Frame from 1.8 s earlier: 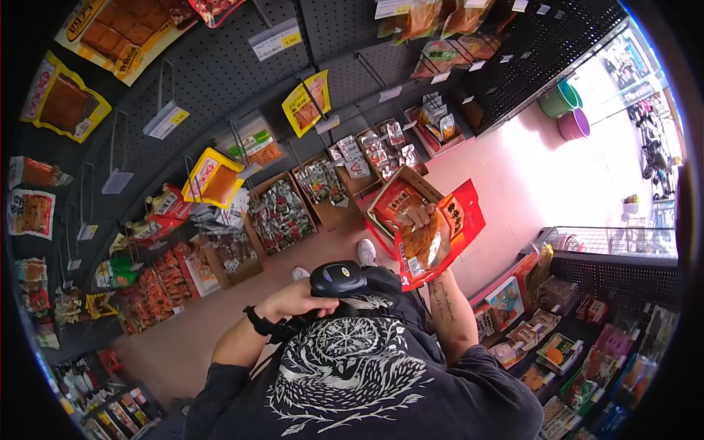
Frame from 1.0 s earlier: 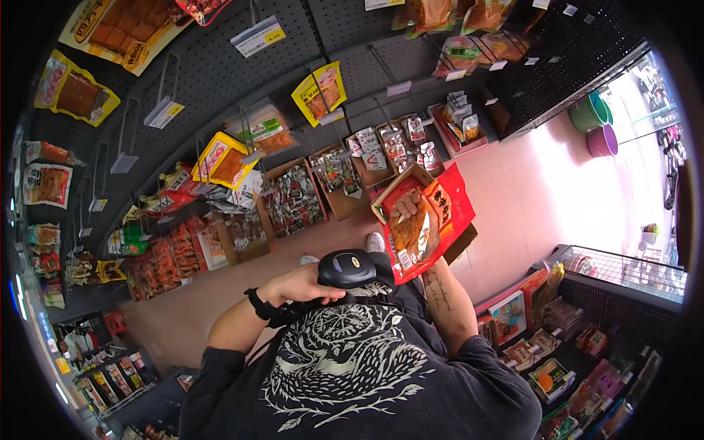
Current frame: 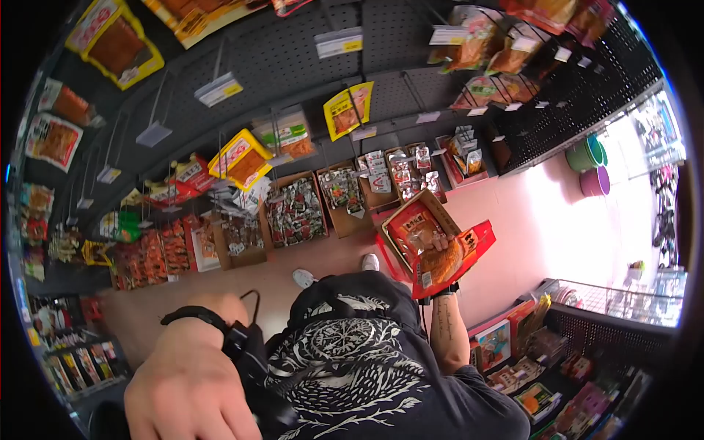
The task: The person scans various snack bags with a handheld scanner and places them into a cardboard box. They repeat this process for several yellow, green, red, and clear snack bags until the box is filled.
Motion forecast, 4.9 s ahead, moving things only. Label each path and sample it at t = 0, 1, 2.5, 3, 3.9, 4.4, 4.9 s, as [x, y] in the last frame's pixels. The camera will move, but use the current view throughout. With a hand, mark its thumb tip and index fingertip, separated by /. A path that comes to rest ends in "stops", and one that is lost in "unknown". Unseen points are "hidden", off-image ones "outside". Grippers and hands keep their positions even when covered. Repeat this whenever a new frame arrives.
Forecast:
red snack bag with clear window: [451, 260] [444, 263] [413, 245] [416, 238] [416, 238] hidden hidden
open cardboard box: [419, 231] [419, 231] [432, 241] [429, 244] [429, 246] [433, 238] [434, 257]
left hand: outside outside [397, 237]/[397, 217] [391, 241]/[389, 227] [397, 235]/[397, 221] [398, 244]/[395, 235] [401, 249]/[399, 241]
right hand: [458, 238]/[452, 238] [449, 241]/[444, 242] [413, 278]/[411, 279] [412, 274]/[412, 274] [418, 273]/[431, 266] [450, 268]/[454, 267] [460, 278]/[463, 271]

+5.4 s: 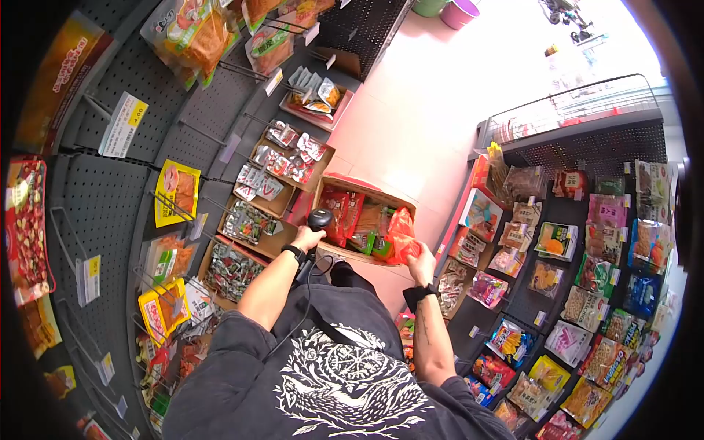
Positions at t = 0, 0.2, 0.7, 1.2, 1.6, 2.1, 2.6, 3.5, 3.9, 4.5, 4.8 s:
black handheld barcode scanner: [319, 220] [313, 210] [337, 208] [306, 234] [259, 261] [270, 286] [292, 279] [336, 218] [316, 201] [326, 191] [361, 202]
red plastic carrier bag: [400, 236] [417, 240] [360, 254] [350, 261] [342, 257] [300, 285] [315, 282] [356, 240] [355, 234] [347, 245] [333, 227]
bunch of red snack bags: [341, 213] [341, 213] [341, 213] [341, 213] [341, 213] [345, 210] [337, 212] [459, 226] [442, 231] [400, 260] [394, 240]
left hand: [324, 233]/[320, 231] [319, 226]/[314, 219] [349, 229]/[357, 217] [331, 251]/[325, 236] [286, 269]/[274, 258] [297, 293]/[286, 283] [316, 289]/[308, 274] [354, 222]/[351, 226] [333, 197]/[335, 201] [343, 201]/[331, 204] [379, 219]/[357, 209]
right hand: [411, 253]/[418, 242] [436, 255]/[436, 251] [363, 231]/[358, 212] [366, 254]/[362, 237] [392, 232]/[388, 222] [339, 219]/[355, 218] [341, 225]/[344, 224] [461, 255]/[463, 251] [441, 262]/[445, 250] [410, 269]/[407, 263] [397, 238]/[394, 230]

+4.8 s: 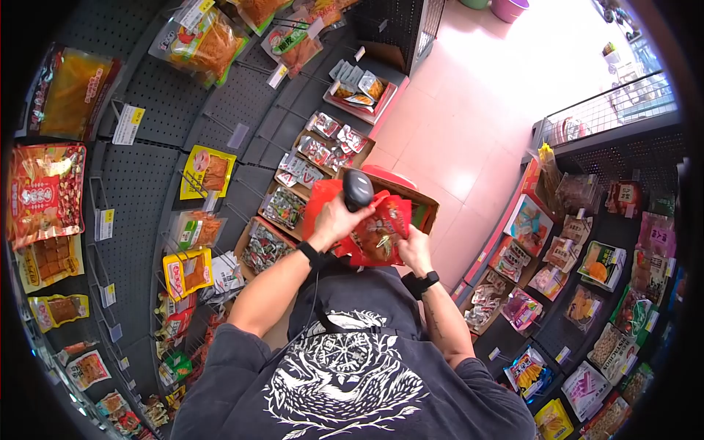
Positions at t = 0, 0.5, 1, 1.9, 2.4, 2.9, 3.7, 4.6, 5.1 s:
black handheld barcode scanner: [356, 190] [405, 226] [337, 197] [375, 284] [317, 226] [300, 201] [290, 166] [304, 227] [338, 189]
red plastic carrier bag: [327, 213] [336, 224] [292, 202] [354, 259] [374, 246] [385, 225] [342, 210] [360, 251] [374, 235]
bunch of red snack bags: [378, 232] [401, 234] [423, 235] [346, 192] [431, 195] [458, 204] [405, 225] [417, 232] [397, 228]
left hand: [371, 210]/[354, 198] [401, 252]/[394, 228] [344, 224]/[351, 208] [378, 274]/[397, 274] [340, 267]/[344, 251] [319, 206]/[318, 208] [306, 189]/[317, 166] [308, 261]/[333, 236] [344, 220]/[353, 196]
right hand: [398, 234]/[397, 225] [396, 260]/[393, 253] [445, 247]/[445, 239] [380, 221]/[366, 217] [433, 217]/[431, 214] [476, 236]/[470, 222] [431, 258]/[435, 238] [446, 243]/[442, 239] [406, 254]/[402, 230]

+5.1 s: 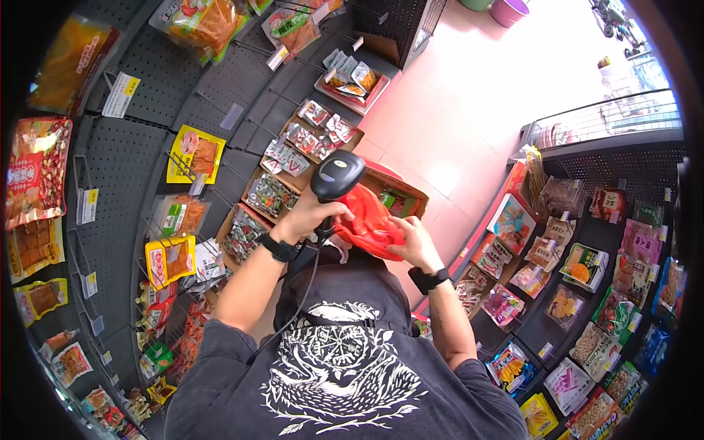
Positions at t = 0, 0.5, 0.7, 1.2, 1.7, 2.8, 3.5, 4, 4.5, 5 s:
black handheld barcode scanner: [337, 176] [306, 167] [314, 179] [321, 189] [320, 190] [366, 214] [330, 203] [363, 217] [350, 210] [363, 202]
red plastic carrier bag: [368, 224] [369, 210] [373, 214] [371, 214] [373, 219] [382, 214] [362, 213] [362, 200] [368, 203] [369, 211]
bunch of red snack bags: [390, 219] [369, 213] [361, 211] hidden hidden hidden hidden hidden hidden hidden
left hand: [343, 207]/[352, 184] [315, 191]/[318, 186] [322, 201]/[323, 197] [330, 212]/[331, 207] [331, 212]/[332, 207] [364, 238]/[364, 221] [327, 228]/[328, 211] [359, 236]/[361, 213] [352, 232]/[357, 228] [361, 227]/[363, 225]
right hand: [398, 245]/[395, 220] [424, 224]/[422, 215] [429, 219]/[425, 211] [388, 218]/[391, 213] [409, 253]/[411, 250] [374, 202]/[368, 200] [358, 218]/[355, 216] [376, 213]/[366, 210] [368, 210]/[357, 211] [382, 216]/[366, 217]

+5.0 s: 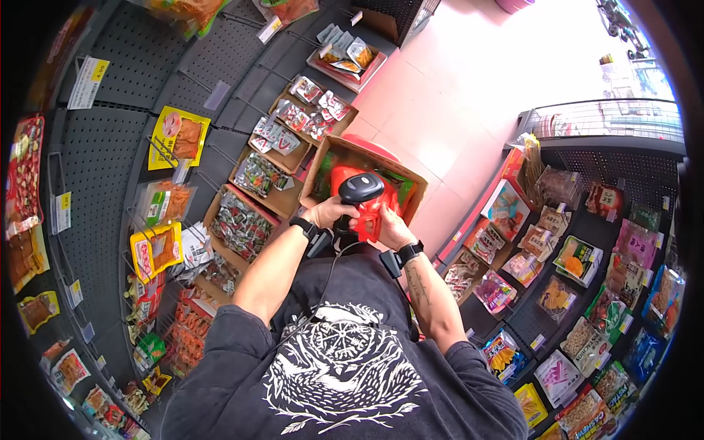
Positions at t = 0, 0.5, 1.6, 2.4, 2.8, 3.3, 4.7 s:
black handheld barcode scanner: [361, 188] [353, 189] [345, 199] [337, 201] [339, 205] [344, 202] [297, 167]
red plastic carrier bag: [367, 198] [376, 195] [369, 192] [364, 191] [363, 191] [363, 192] [350, 187]
left hand: [358, 215]/[360, 213] [350, 209]/[350, 211] [349, 219]/[349, 222] [345, 215]/[343, 217] [344, 217]/[346, 223] [342, 225]/[343, 219] [312, 183]/[309, 181]
right hand: [381, 204]/[363, 205] [362, 224]/[359, 213] [364, 232]/[359, 224] [358, 234]/[350, 224] [355, 234]/[348, 224] [356, 235]/[353, 231] [374, 211]/[366, 198]

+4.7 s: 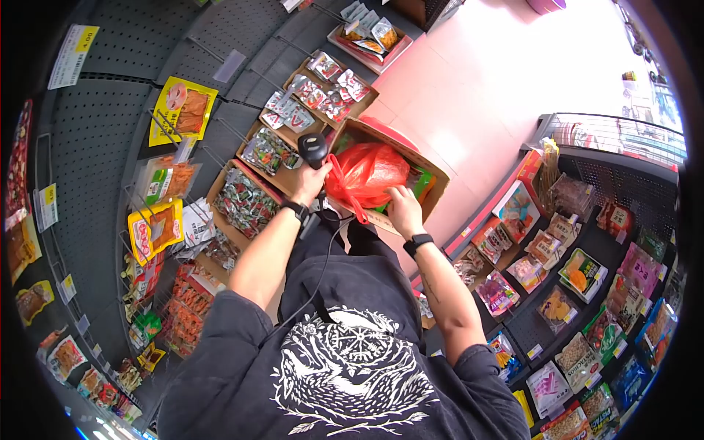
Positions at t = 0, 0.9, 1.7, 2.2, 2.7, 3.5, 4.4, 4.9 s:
black handheld barcode scanner: [312, 150] [326, 168] [377, 211] [347, 195] [339, 216] [211, 285] [195, 371] [198, 390]
red plastic carrier bag: [367, 175] [382, 183] [373, 173] stops
red snack bag with clear window: hidden hidden hidden hidden hidden [378, 142] [190, 368] [174, 378]
left hand: [328, 168]/[325, 166] [326, 185]/[319, 171] [357, 219]/[360, 211] [330, 207]/[330, 199] [334, 234]/[328, 212] [237, 301]/[235, 289] [209, 376]/[201, 369] [208, 389]/[192, 388]
right hand: [392, 204]/[385, 190] [450, 205]/[455, 200] [404, 166]/[406, 166] [387, 182]/[386, 177] [374, 185]/[369, 181] [385, 186]/[386, 160] [223, 385]/[211, 384] [186, 390]/[177, 377]

